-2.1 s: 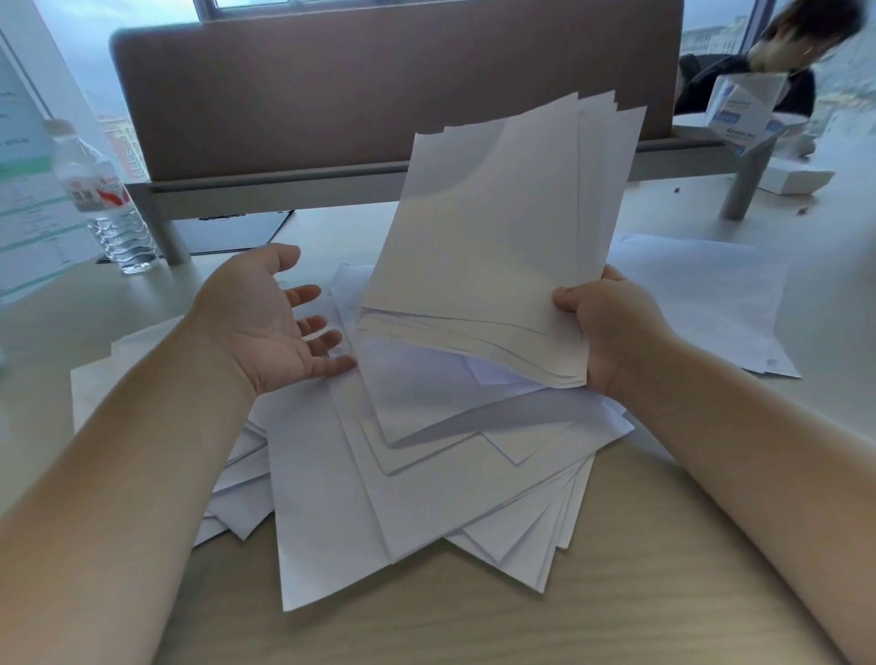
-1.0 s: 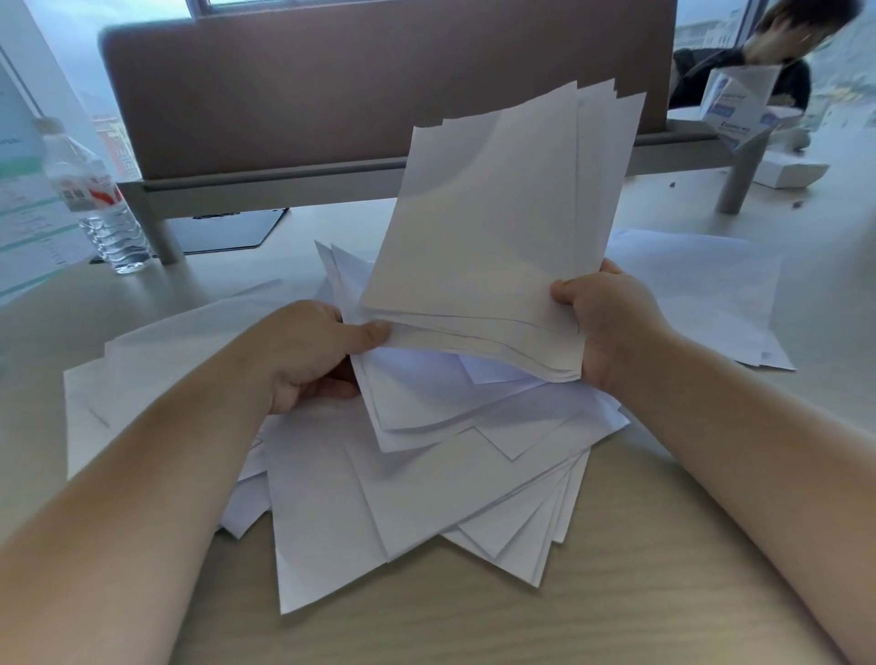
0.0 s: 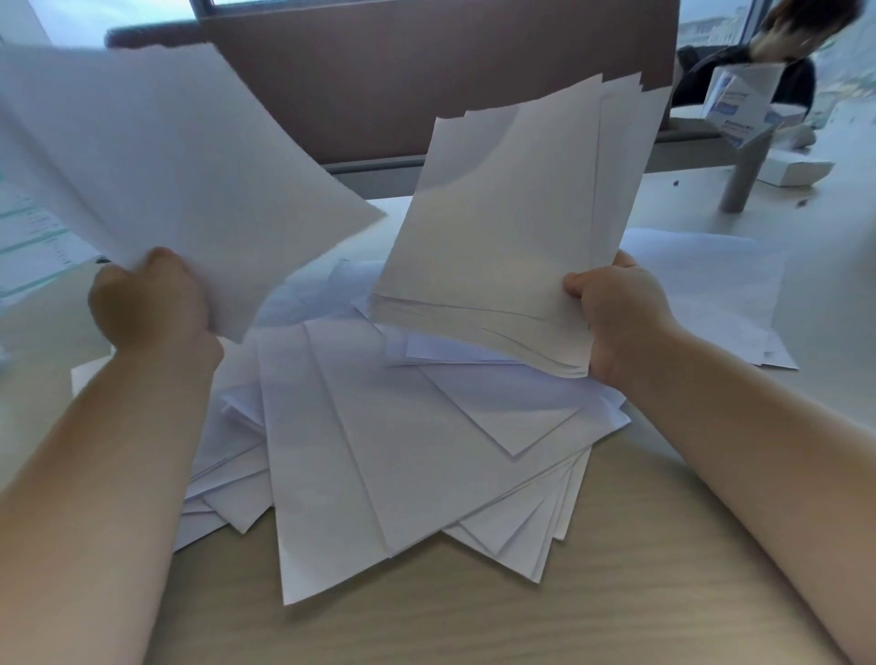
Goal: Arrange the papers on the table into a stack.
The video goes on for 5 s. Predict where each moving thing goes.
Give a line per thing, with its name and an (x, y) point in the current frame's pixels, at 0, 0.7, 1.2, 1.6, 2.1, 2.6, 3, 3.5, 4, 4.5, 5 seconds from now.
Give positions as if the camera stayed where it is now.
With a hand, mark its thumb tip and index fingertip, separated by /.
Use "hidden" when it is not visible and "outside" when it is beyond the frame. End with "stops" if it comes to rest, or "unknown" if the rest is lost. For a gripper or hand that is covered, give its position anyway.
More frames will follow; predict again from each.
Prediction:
stack of white papers: (512, 222) (445, 255) (417, 264) (517, 218) (513, 219) (518, 220) (517, 218) (514, 220) (495, 228) (481, 241) (430, 261)
few white paper sheets: (178, 171) (398, 241) hidden hidden hidden hidden hidden hidden hidden hidden hidden
few white paper sheets: (431, 432) (431, 432) (431, 432) (431, 432) (437, 433) (401, 392) (364, 381) (329, 323) (185, 196) (207, 213) (385, 273)
left hand: (165, 257)/(163, 262) (321, 266)/(325, 276) (337, 252)/(335, 247) (272, 234)/(301, 266) (354, 299)/(365, 313) (352, 328)/(346, 334) (334, 282)/(326, 298) (297, 290)/(289, 297) (161, 274)/(157, 264) (225, 283)/(212, 280) (320, 272)/(315, 274)
right hand: (571, 288)/(563, 247) (532, 275)/(513, 259) (497, 312)/(484, 291) (559, 277)/(559, 253) (559, 281)/(556, 258) (559, 281)/(559, 253) (560, 281)/(558, 255) (560, 281)/(559, 256) (555, 285)/(549, 258) (543, 289)/(536, 265) (518, 284)/(505, 268)

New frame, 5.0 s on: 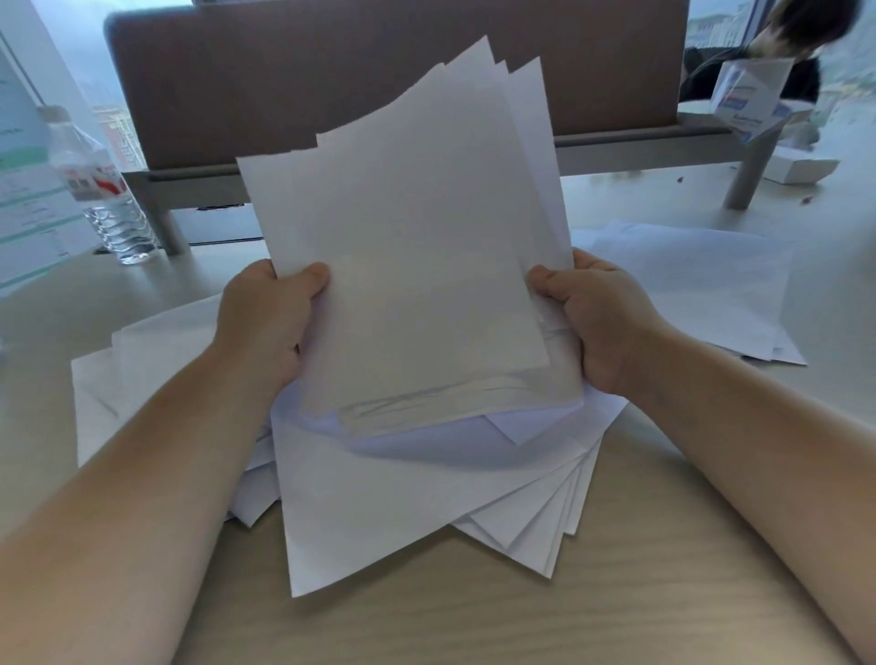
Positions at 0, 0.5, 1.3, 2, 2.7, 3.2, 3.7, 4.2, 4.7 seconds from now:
stack of white papers: (438, 254) (416, 255) (514, 224) (545, 211) (537, 216) (541, 220) (529, 222) stops
white paper sheet: (523, 425) (523, 425) (523, 425) (523, 425) (506, 369) (420, 363) (394, 396) (394, 389) (345, 325)
white paper sheet: (397, 480) (397, 480) (397, 480) (397, 480) (397, 480) (397, 480) (397, 480) (402, 486) (380, 450)
left hand: (326, 264)/(321, 266) (342, 254)/(334, 243) (357, 280)/(376, 294) (391, 328)/(410, 308) (433, 352)/(452, 335) (358, 288)/(349, 312) (294, 305)/(249, 322) (312, 303)/(292, 310) (326, 303)/(306, 300)
right hand: (526, 278)/(513, 261) (501, 283)/(486, 278) (560, 279)/(561, 254) (576, 268)/(581, 250) (572, 271)/(579, 250) (573, 270)/(580, 248) (571, 275)/(576, 250) stops

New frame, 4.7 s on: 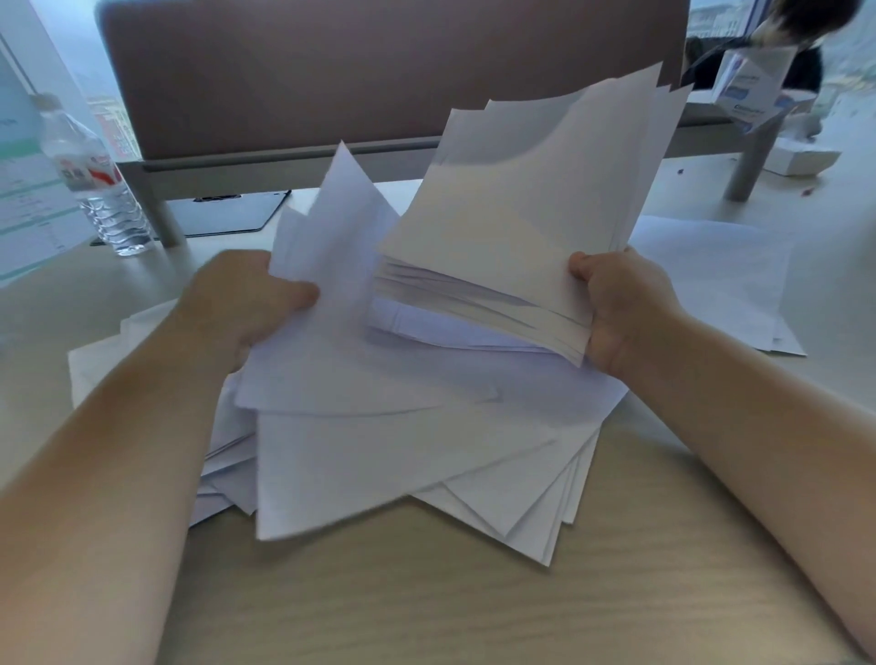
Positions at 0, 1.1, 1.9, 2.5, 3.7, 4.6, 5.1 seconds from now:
stack of white papers: (526, 213) (475, 239) (415, 289) (516, 224) (516, 231) (517, 229) (553, 222)
white paper sheet: (342, 315) (268, 209) (395, 248) hidden hidden hidden hidden
white paper sheet: (376, 439) (282, 223) (428, 385) hidden hidden hidden hidden
few white paper sheets: (506, 487) (506, 487) (506, 487) (448, 408) (434, 412) (379, 399) (312, 356)
left hand: (323, 294)/(303, 290) (229, 248)/(218, 251) (336, 252)/(317, 245) (355, 325)/(287, 312) (325, 283)/(304, 300) (232, 290)/(260, 278) (163, 262)/(187, 235)
right hand: (570, 263)/(572, 235) (539, 282)/(528, 260) (520, 237)/(485, 275) (559, 268)/(559, 249) (559, 276)/(559, 251) (560, 277)/(562, 254) (587, 256)/(593, 236)

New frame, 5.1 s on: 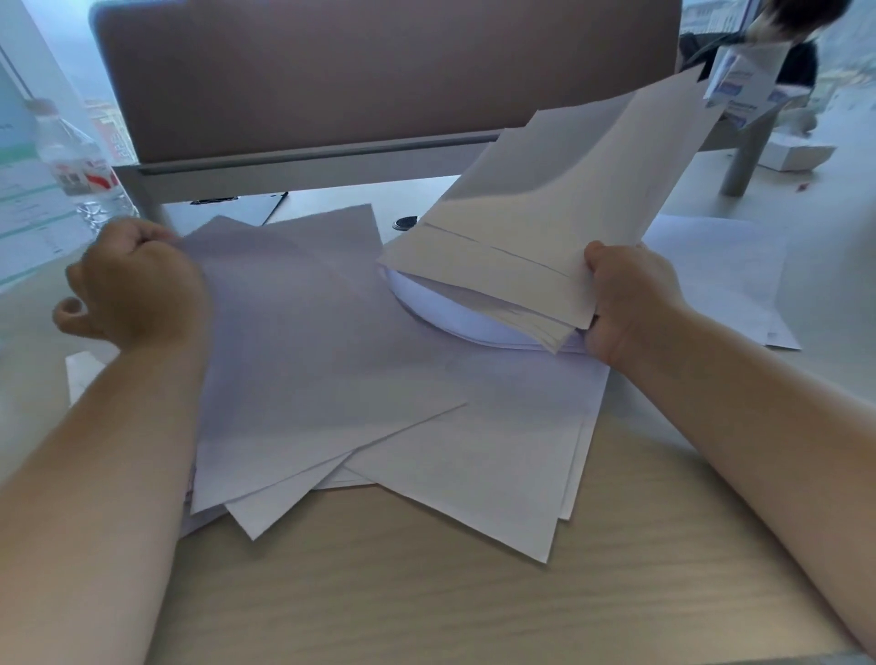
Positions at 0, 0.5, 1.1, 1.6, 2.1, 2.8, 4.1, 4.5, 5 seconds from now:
stack of white papers: (547, 219) (493, 231) (455, 302) (431, 370) (435, 333) (493, 222) (511, 233) stops
few white paper sheets: (308, 357) (315, 354) (360, 391) (383, 410) (408, 360) hidden hidden hidden hidden
white paper sheet: (493, 459) (493, 459) (493, 459) (493, 459) (493, 459) (434, 413) (410, 397) (364, 363) (320, 310)
white paper sheet: hidden hidden hidden hidden hidden hidden hidden (467, 463) (449, 436)
white paper sheet: (582, 452) (582, 452) (582, 452) (582, 452) (582, 452) hidden hidden (559, 443) (553, 451)
left hand: (159, 264)/(182, 238) (181, 247)/(187, 250) (250, 254)/(252, 246) (288, 246)/(293, 241) (300, 253)/(279, 256) (285, 317)/(290, 320) (310, 320)/(292, 325) (263, 300)/(257, 304) (286, 307)/(265, 316)
right hand: (582, 253)/(587, 233) (537, 270)/(529, 247) (497, 292)/(474, 296) (469, 314)/(462, 318) (512, 303)/(505, 286) (568, 285)/(555, 247) (581, 285)/(574, 242) stops

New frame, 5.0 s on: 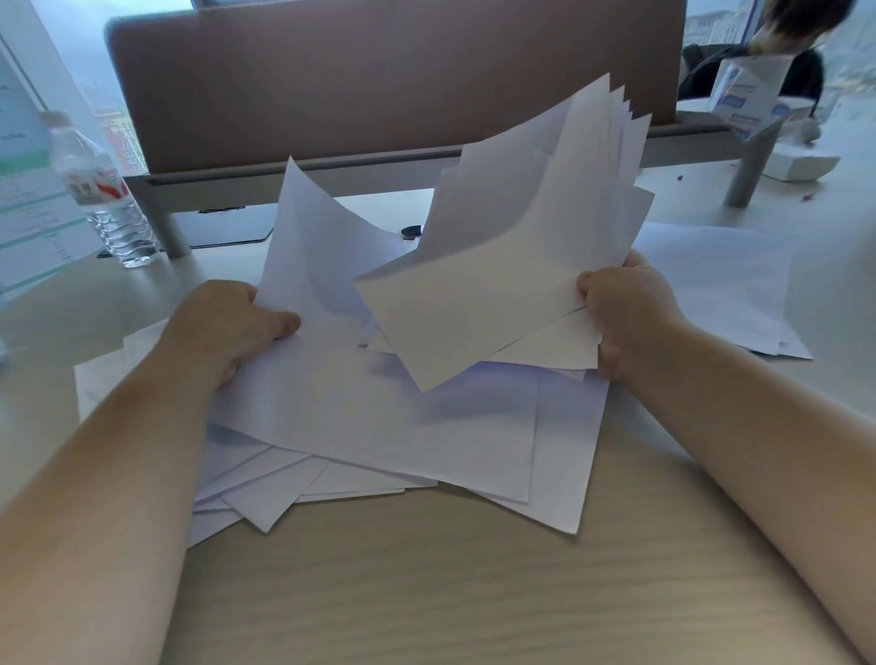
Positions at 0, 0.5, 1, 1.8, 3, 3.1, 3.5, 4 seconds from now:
stack of white papers: (512, 244) (476, 280) (472, 278) (465, 263) (439, 341) (440, 345) (449, 345) (523, 219)
white paper sheet: (328, 322) (279, 204) (423, 325) (437, 283) (422, 341) (423, 342) (438, 338) (516, 212)
white paper sheet: (445, 439) (445, 439) (445, 439) (445, 439) (445, 439) (445, 439) (445, 439) (400, 403)
left hand: (292, 316)/(271, 326) (216, 204)/(223, 249) (324, 293)/(346, 287) (309, 262)/(317, 292) (324, 303)/(321, 340) (333, 295)/(327, 340) (376, 296)/(373, 338) (330, 341)/(259, 337)
right hand: (586, 295)/(577, 252) (560, 289)/(538, 265) (554, 277)/(538, 274) (552, 279)/(556, 266) (523, 284)/(521, 305) (515, 295)/(510, 310) (516, 345)/(504, 326) (567, 297)/(564, 249)

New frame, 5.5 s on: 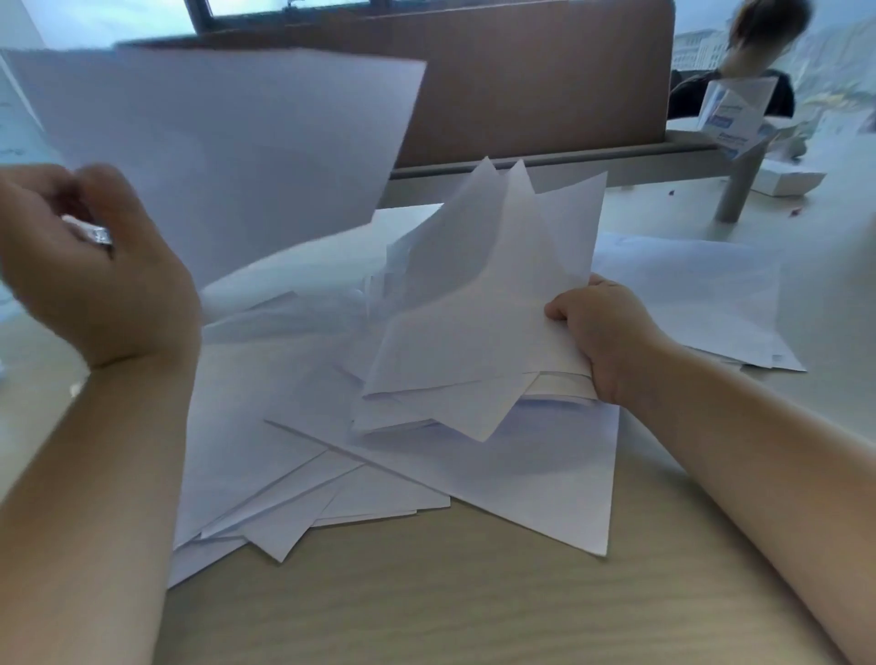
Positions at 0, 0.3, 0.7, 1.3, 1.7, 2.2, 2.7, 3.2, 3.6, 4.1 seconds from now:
stack of white papers: (486, 308) (492, 311) (494, 327) (494, 274) (502, 276) (491, 288) (485, 299) (488, 299) (473, 279) (444, 300)
white paper sheet: (239, 151) (407, 255) (461, 326) (473, 294) hidden hidden hidden hidden hidden hidden
white paper sheet: (500, 466) (500, 466) (500, 466) (500, 466) (476, 432) (331, 330) (246, 216) (475, 265) (466, 279) (431, 280)
left hand: (68, 175)/(95, 226) (409, 301)/(398, 305) (454, 382)/(461, 380) (305, 296)/(289, 317) (364, 365)/(330, 371) (234, 279)/(237, 289) (87, 210)/(108, 235) (403, 322)/(392, 327) (418, 317)/(410, 330) (366, 306)/(364, 297)
right hand: (556, 322)/(538, 294) (555, 321)/(536, 297) (530, 304)/(521, 304) (564, 323)/(553, 290) (570, 322)/(562, 282) (568, 322)/(553, 286) (559, 325)/(543, 294) (549, 323)/(526, 289) (551, 319)/(532, 277) (536, 269)/(517, 284)

